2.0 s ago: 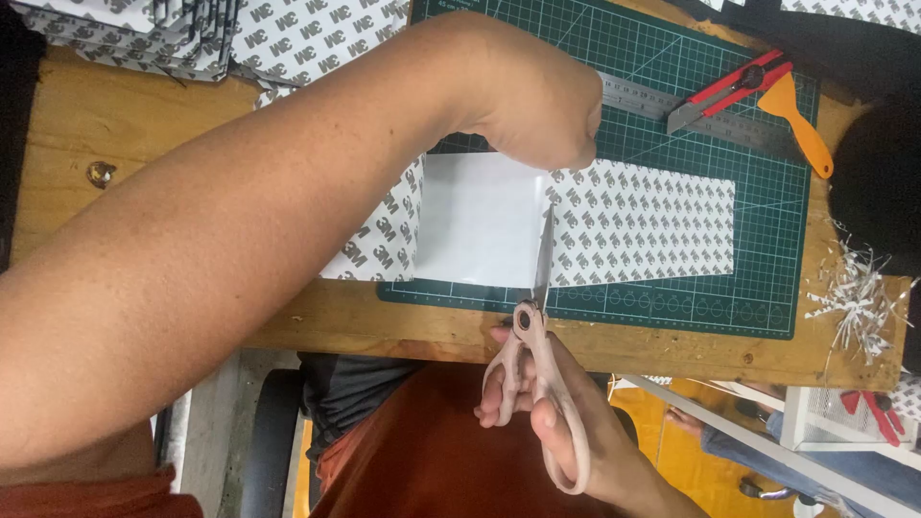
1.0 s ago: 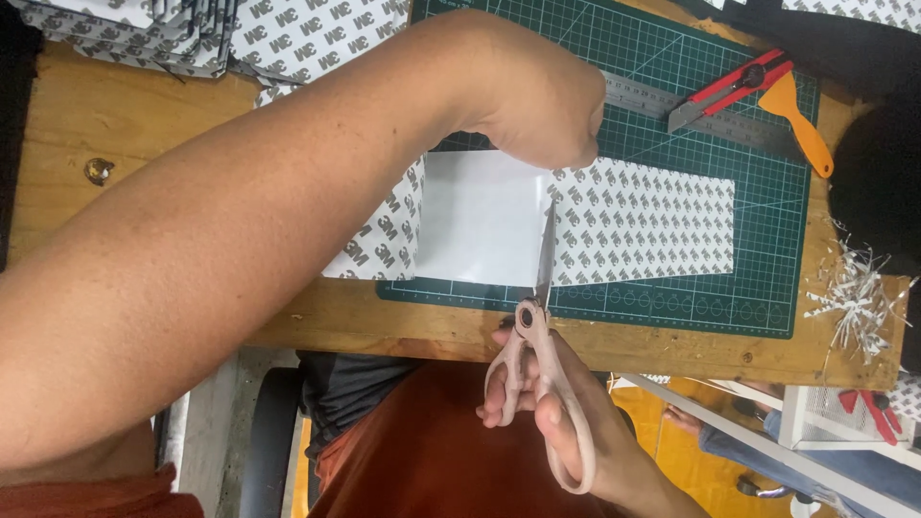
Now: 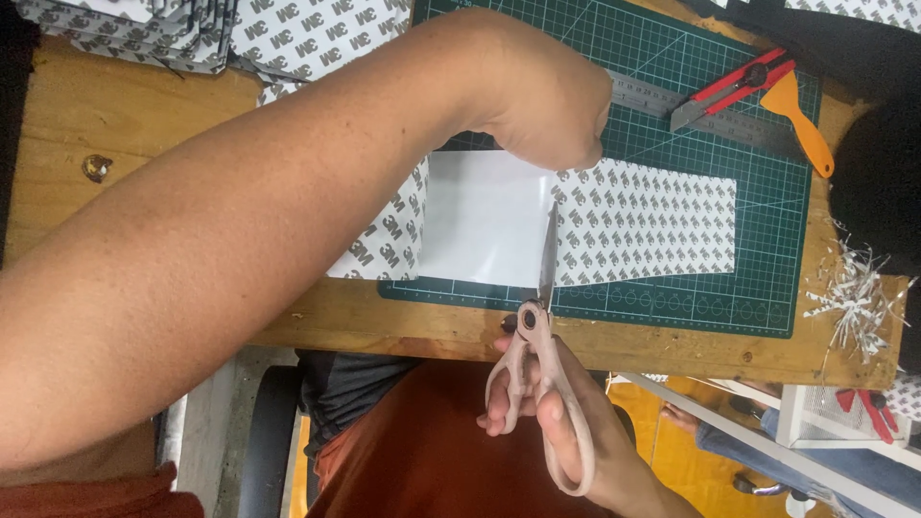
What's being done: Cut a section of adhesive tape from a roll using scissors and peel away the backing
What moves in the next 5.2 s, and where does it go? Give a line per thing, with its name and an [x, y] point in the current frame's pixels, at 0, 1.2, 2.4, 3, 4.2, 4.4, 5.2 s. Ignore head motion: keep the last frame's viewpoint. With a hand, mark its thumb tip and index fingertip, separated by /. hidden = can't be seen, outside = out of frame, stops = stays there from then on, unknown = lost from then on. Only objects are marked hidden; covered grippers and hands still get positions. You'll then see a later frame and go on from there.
pink-handled scissors: [534, 327] [536, 327] [536, 327] [536, 328] [540, 329] [540, 329] [547, 307]
left hand: [587, 149]/[534, 165] [576, 143]/[541, 158] [578, 143]/[539, 162] [586, 147]/[534, 163] [582, 167]/[543, 169] [579, 166]/[546, 150] [595, 147]/[544, 154]
right hand: [550, 402]/[494, 340] [545, 394]/[496, 344] [539, 391]/[494, 346] [538, 392]/[497, 349] [542, 394]/[499, 344] [541, 396]/[500, 345] [548, 368]/[508, 315]

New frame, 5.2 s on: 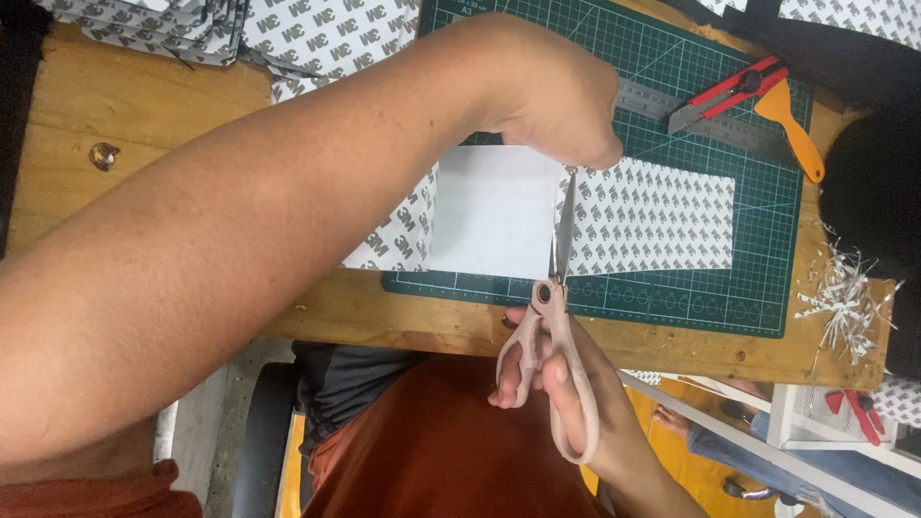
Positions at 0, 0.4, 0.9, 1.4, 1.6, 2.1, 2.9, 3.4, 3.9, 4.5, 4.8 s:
pink-handled scissors: [548, 302] [553, 288] [555, 273] stops
left hand: [596, 147]/[547, 153] [609, 148]/[552, 152] [609, 148]/[552, 153] [620, 145]/[555, 151] [618, 144]/[549, 154] [615, 142]/[547, 156] [612, 142]/[548, 157] [587, 137]/[546, 153] [591, 140]/[549, 152] [597, 145]/[551, 151] [595, 147]/[552, 152]
right hand: [550, 361]/[509, 311] [557, 341]/[515, 285] [558, 320]/[507, 279] [558, 315]/[510, 282] [557, 316]/[507, 286] [558, 312]/[506, 290] [554, 316]/[506, 294] stops

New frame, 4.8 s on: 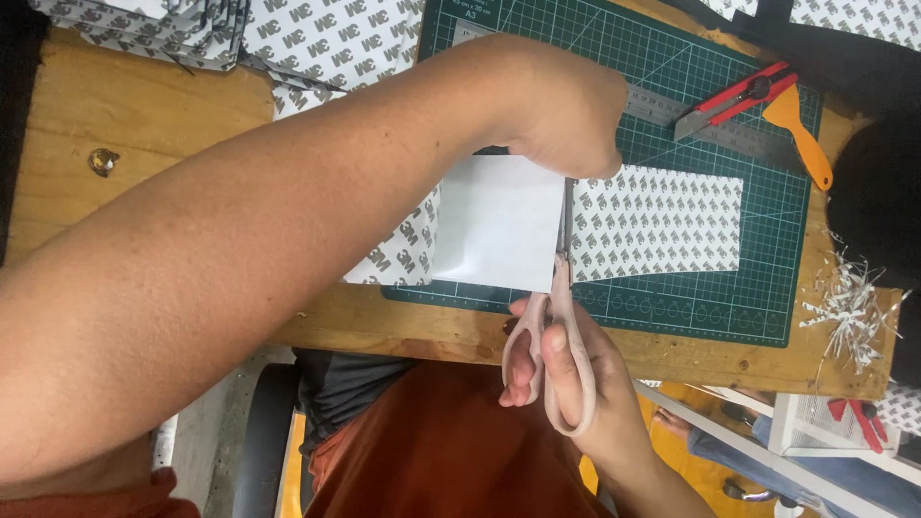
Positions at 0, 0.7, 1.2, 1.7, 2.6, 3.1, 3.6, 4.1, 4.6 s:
pink-handled scissors: [560, 291] [585, 287] [616, 320] [825, 304] outside stops
long 3M tape-backed piece: [656, 222] [669, 216] [680, 194] [662, 191] [667, 184] [678, 189] [679, 199] [672, 204] [732, 162]
left hand: [598, 158]/[555, 164] [606, 157]/[578, 157] [611, 144]/[586, 185] [584, 156]/[593, 130] [588, 122]/[577, 128] [532, 107]/[540, 111] [595, 160]/[575, 129] [605, 148]/[601, 143] [646, 75]/[640, 74]
right hand: [549, 335]/[509, 310] [567, 333]/[532, 323] [593, 374]/[551, 333] [763, 337]/[822, 310] [709, 290]/[727, 226] [703, 286]/[708, 236] [744, 257]/[784, 214] [738, 252]/[816, 198] [830, 237]/[859, 244]

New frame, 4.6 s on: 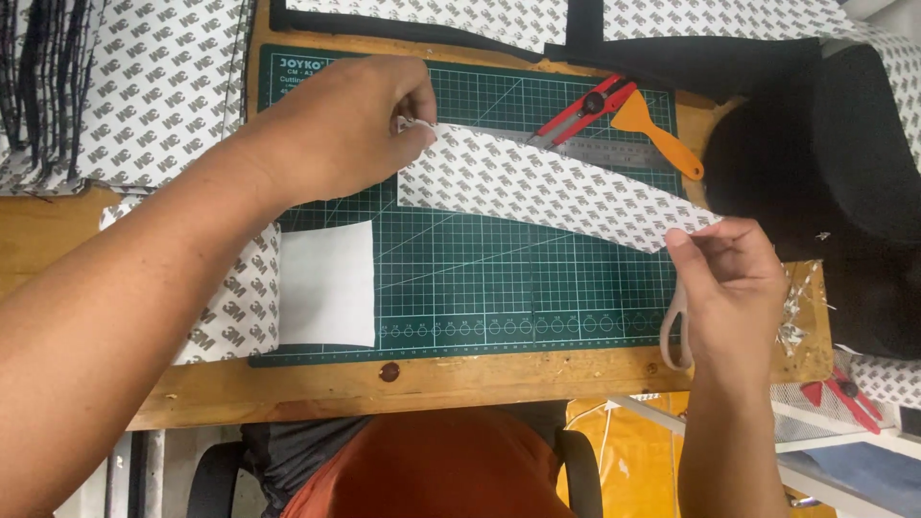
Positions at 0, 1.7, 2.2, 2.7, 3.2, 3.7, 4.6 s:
roll of 3M adhesive tape: [230, 302] [230, 302] [230, 302] [230, 302] [192, 262] [103, 278] [100, 281]
long 3M tape-backed piece: [554, 186] [482, 22] [482, 39] stops
right hand: [674, 235]/[699, 238] outside [502, 70]/[499, 73] [390, 290]/[399, 299] [398, 289]/[398, 302] [433, 289]/[430, 302] [565, 278]/[562, 289]

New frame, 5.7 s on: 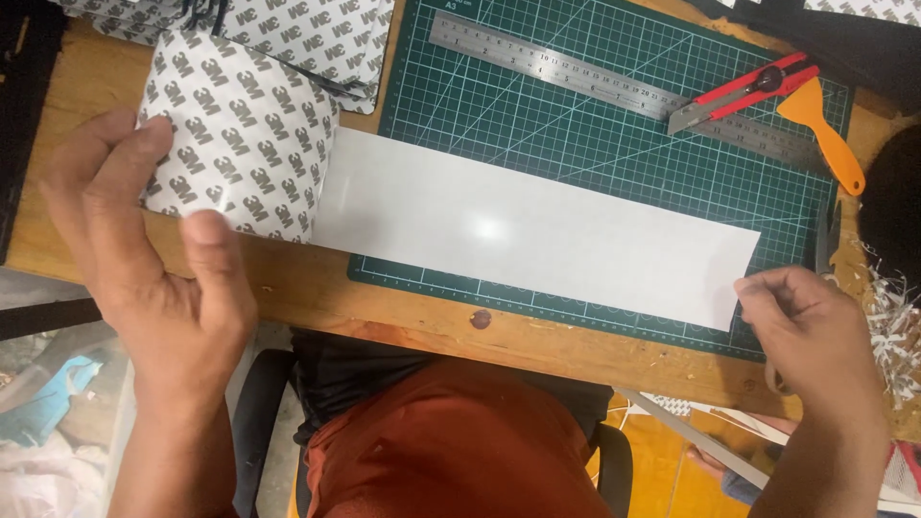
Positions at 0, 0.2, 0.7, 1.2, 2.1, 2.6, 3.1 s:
roll of 3M adhesive tape: [242, 138] [241, 137] [245, 141] [249, 140] [255, 147] [249, 153] [236, 162]
left hand: [209, 213]/[162, 130] [245, 199]/[162, 133] [253, 207]/[172, 136] [280, 221]/[174, 135] [336, 220]/[197, 140] [334, 233]/[191, 147] [312, 258]/[167, 219]
right hand: [747, 287]/[736, 305] [752, 290]/[743, 307] [759, 290]/[756, 309] [753, 285]/[758, 325] [795, 285]/[784, 305] [792, 313]/[808, 305] [774, 314]/[786, 311]

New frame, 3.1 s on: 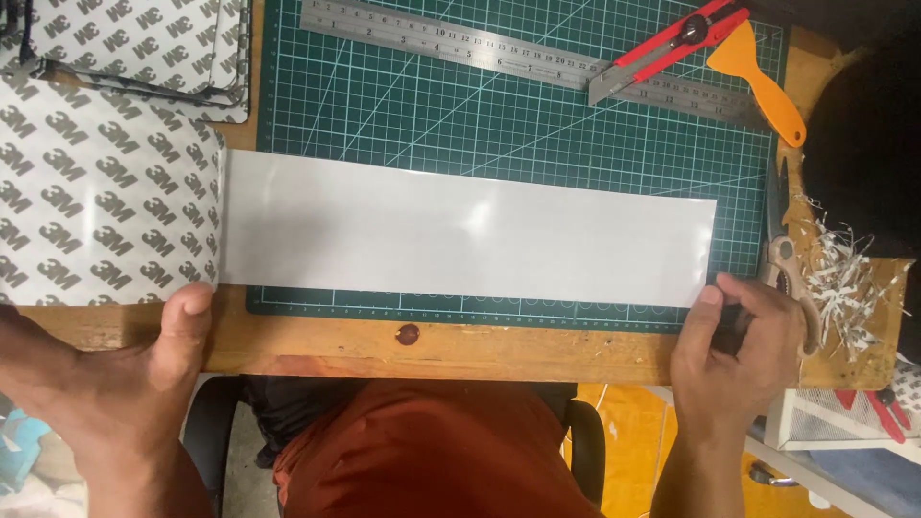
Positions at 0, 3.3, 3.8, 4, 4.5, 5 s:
roll of 3M adhesive tape: [108, 191] hidden [108, 188] [107, 187] [121, 190] [139, 197]
right hand: [714, 287]/[726, 282] [715, 293]/[719, 279] [729, 293]/[727, 277] [733, 291]/[734, 274] [809, 179]/[820, 171] outside

